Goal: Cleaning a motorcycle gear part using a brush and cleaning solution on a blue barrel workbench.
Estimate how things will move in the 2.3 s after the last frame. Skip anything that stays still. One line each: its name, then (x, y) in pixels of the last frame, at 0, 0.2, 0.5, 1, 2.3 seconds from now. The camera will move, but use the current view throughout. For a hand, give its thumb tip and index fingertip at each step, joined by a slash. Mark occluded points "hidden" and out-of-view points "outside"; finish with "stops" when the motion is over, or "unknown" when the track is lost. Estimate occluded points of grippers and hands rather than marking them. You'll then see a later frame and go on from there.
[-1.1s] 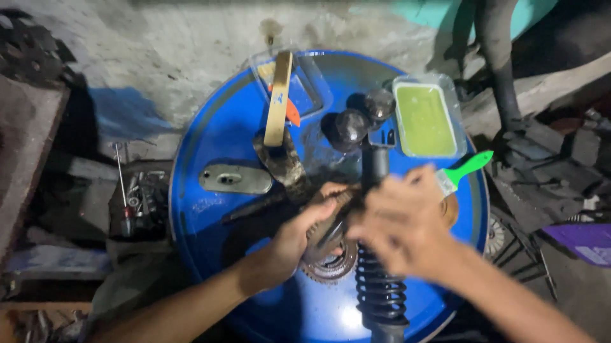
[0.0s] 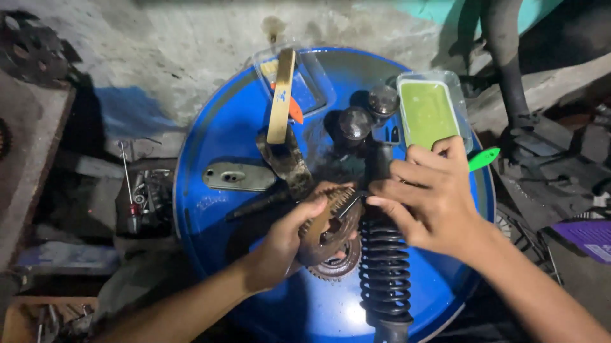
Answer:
small black brush: (355, 200) (385, 176) (420, 149) (461, 116) (347, 197)
left hand: (322, 200)/(353, 190) (328, 204)/(355, 194) (330, 206)/(360, 194) (313, 191)/(356, 190) (323, 195)/(361, 220)
right hand: (368, 196)/(375, 195) (357, 223)/(345, 248) (337, 245)/(347, 252) (484, 115)/(479, 124) (359, 196)/(376, 204)

